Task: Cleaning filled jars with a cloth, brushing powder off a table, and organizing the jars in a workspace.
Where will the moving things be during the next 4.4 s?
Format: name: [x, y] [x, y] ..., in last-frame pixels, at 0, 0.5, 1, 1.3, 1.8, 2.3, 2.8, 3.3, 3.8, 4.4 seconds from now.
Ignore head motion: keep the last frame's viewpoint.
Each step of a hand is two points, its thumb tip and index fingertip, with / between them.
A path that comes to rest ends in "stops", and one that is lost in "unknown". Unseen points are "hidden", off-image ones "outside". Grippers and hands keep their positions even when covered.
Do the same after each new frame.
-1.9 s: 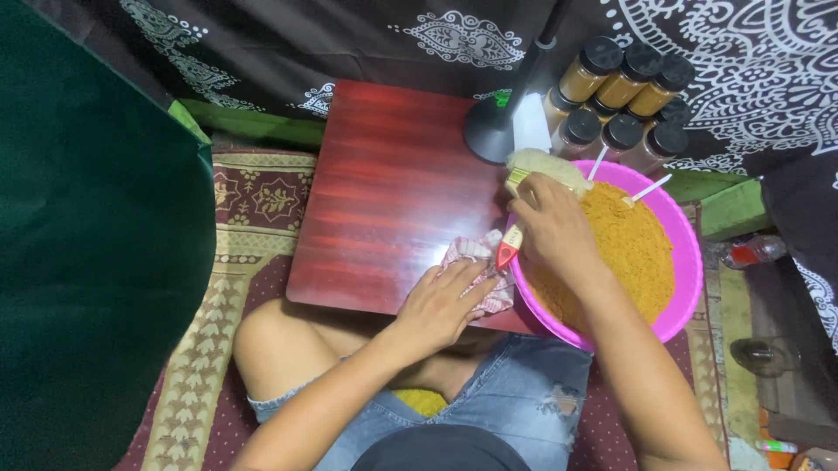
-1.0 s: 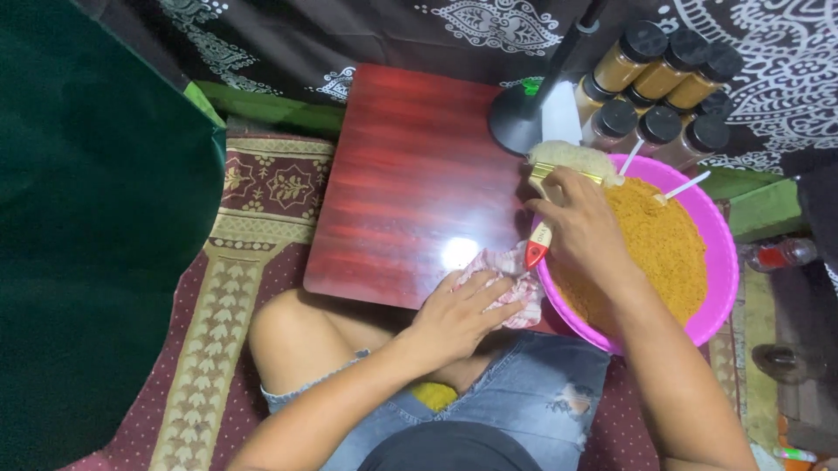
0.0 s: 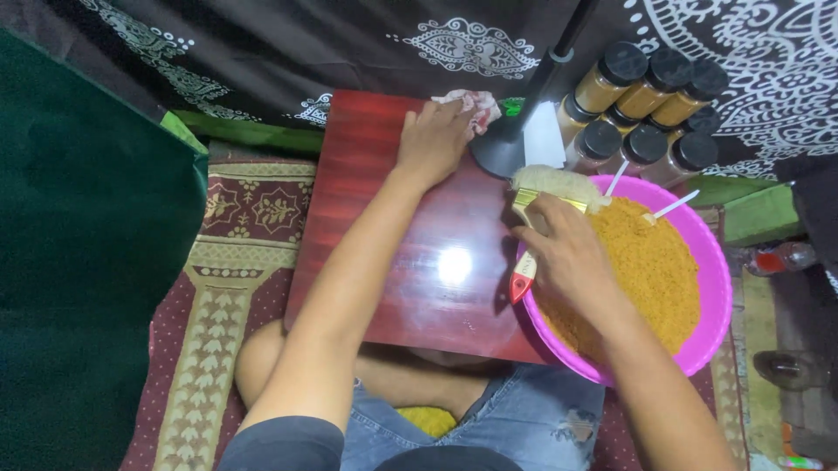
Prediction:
red and white checkered cloth: [465, 114] [318, 100] [461, 102] [401, 95] [431, 99] [457, 105] [447, 118] [448, 157] [471, 170] [479, 225]
left hand: [468, 135]/[472, 115] [332, 117]/[320, 108] [473, 121]/[473, 109] [412, 112]/[408, 102] [437, 128]/[443, 109] [463, 131]/[478, 118] [454, 150]/[465, 129] [457, 192]/[469, 168] [465, 211]/[488, 186] [468, 260]/[486, 251]

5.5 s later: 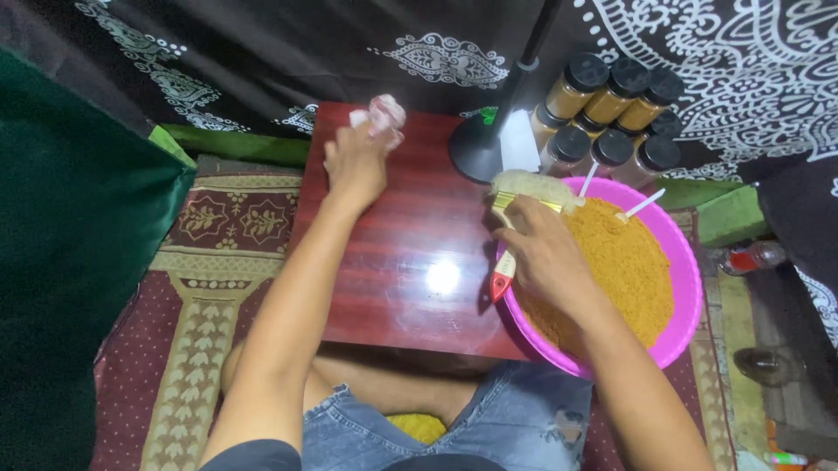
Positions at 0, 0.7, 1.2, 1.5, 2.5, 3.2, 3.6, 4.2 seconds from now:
red and white checkered cloth: [378, 123] [317, 105] [434, 116] [361, 109] [338, 135] [352, 253] [387, 213] [415, 199]
left hand: [385, 153]/[393, 141] [333, 135]/[327, 114] [440, 142]/[447, 130] [372, 140]/[373, 126] [344, 164]/[354, 148] [356, 284]/[362, 263] [397, 230]/[402, 225] [432, 222]/[431, 216]

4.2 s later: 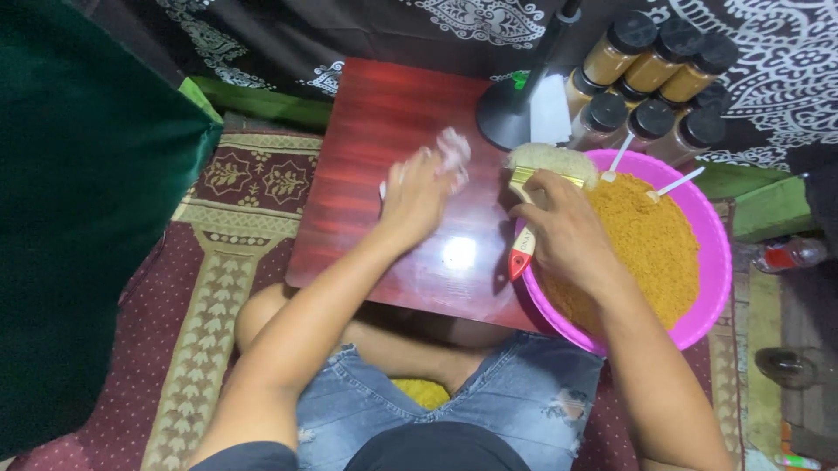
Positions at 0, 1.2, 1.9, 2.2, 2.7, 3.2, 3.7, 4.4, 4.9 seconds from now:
red and white checkered cloth: [439, 162] [417, 136] [446, 270] [423, 233] [322, 190] [497, 276] [337, 184] [485, 255] [391, 98]
paintbrush with red-tipped handle: [540, 205] [561, 192] [533, 204] [530, 211] [528, 210] [529, 212] [529, 212] [533, 210] [536, 209]
left hand: [453, 187]/[453, 181] [430, 160]/[420, 165] [462, 305]/[460, 285] [428, 255]/[430, 243] [331, 215]/[342, 196] [511, 312]/[505, 295] [348, 208]/[350, 183] [497, 276]/[497, 263] [404, 120]/[401, 102]
right hand: [528, 214]/[517, 213] [538, 224]/[541, 195] [529, 225]/[514, 211] [529, 241]/[508, 225] [518, 245]/[506, 227] [517, 249]/[507, 227] [518, 248]/[512, 229] [520, 246]/[515, 226] [520, 245]/[520, 229]

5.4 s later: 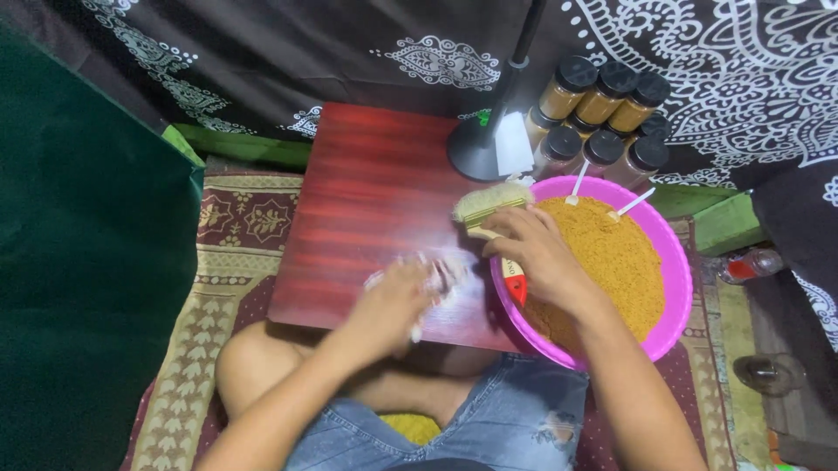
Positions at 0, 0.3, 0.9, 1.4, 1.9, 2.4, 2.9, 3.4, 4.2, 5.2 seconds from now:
red and white checkered cloth: [423, 280] [428, 239] [360, 116] [328, 138] [371, 279] [468, 298] [315, 165] [438, 212] [451, 256] [414, 275]
paintbrush with red-tipped handle: [503, 234] [503, 235] [505, 233] [505, 240] [505, 239] [507, 242] [502, 241] [512, 234] [517, 225] [519, 220]
left hand: [428, 308]/[437, 300] [434, 264]/[437, 251] [371, 134]/[371, 120] [348, 159]/[339, 136] [370, 307]/[367, 292] [478, 327]/[473, 307] [332, 181]/[324, 161] [458, 237]/[452, 220] [473, 273]/[454, 271] [418, 304]/[418, 291]
right hand: [491, 275]/[492, 255] [493, 269]/[490, 255] [491, 280]/[490, 256] [501, 277]/[493, 259] [510, 274]/[496, 262] [501, 280]/[496, 262] [503, 273]/[491, 262] [510, 264]/[497, 250] [512, 238]/[502, 233] [515, 233]/[509, 226]

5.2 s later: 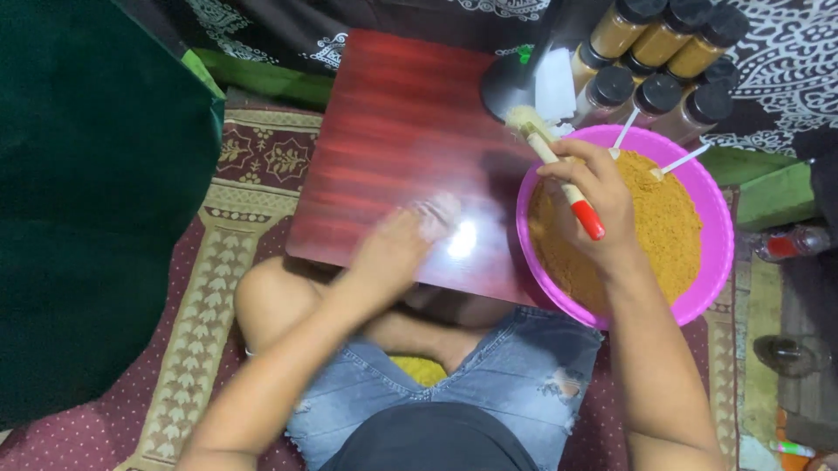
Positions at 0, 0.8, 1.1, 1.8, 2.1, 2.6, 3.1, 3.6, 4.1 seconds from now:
red and white checkered cloth: [431, 220] [329, 118] [320, 134] [321, 153] [329, 153] [325, 166] [340, 164] [347, 173] [311, 252]
paintbrush with red-tipped handle: [551, 162] [552, 165] [528, 177] [430, 228] [431, 224] [431, 224] [431, 224] [478, 184] [469, 179]
left hand: [433, 249]/[433, 236] [332, 133]/[337, 120] [328, 151]/[335, 126] [328, 175]/[333, 146] [338, 186]/[340, 144] [308, 172]/[276, 135] [326, 203]/[308, 190] [338, 216]/[319, 205] [312, 273]/[297, 283]
right hand: [545, 177]/[539, 169] [547, 180]/[538, 171] [529, 180]/[538, 150] [442, 247]/[424, 240] [528, 115]/[519, 100] [460, 149]/[457, 137] [376, 155]/[378, 139] [460, 190]/[460, 186] [339, 308]/[316, 262]

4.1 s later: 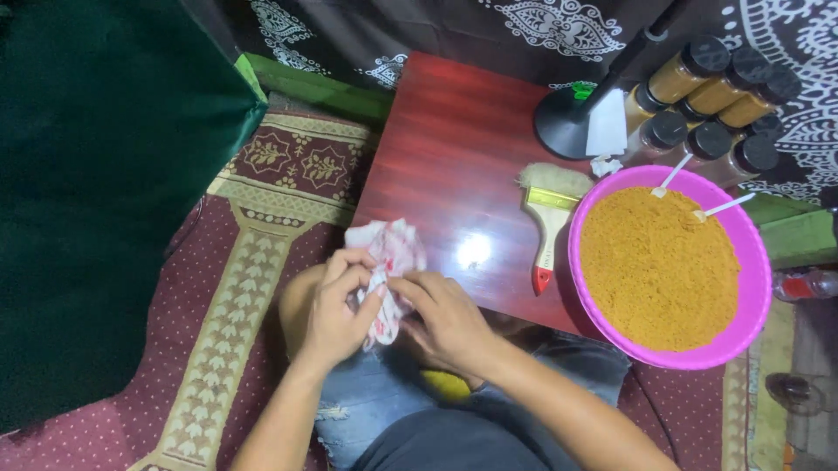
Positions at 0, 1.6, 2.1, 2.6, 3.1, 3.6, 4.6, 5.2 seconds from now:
red and white checkered cloth: [385, 268] [418, 76] [464, 123] [431, 80] [504, 21] [457, 220] [457, 170] [451, 166]
left hand: [387, 289]/[371, 298] [335, 40]/[318, 12] [441, 67]/[431, 7] [416, 10]/outside [364, 31]/[381, 12] [371, 315]/[387, 301] [395, 135]/[388, 132] [392, 121]/[383, 124]
right hand: [403, 324]/[390, 279] [543, 55]/[554, 25] [508, 34]/[531, 12] [530, 14]/[528, 16] unknown

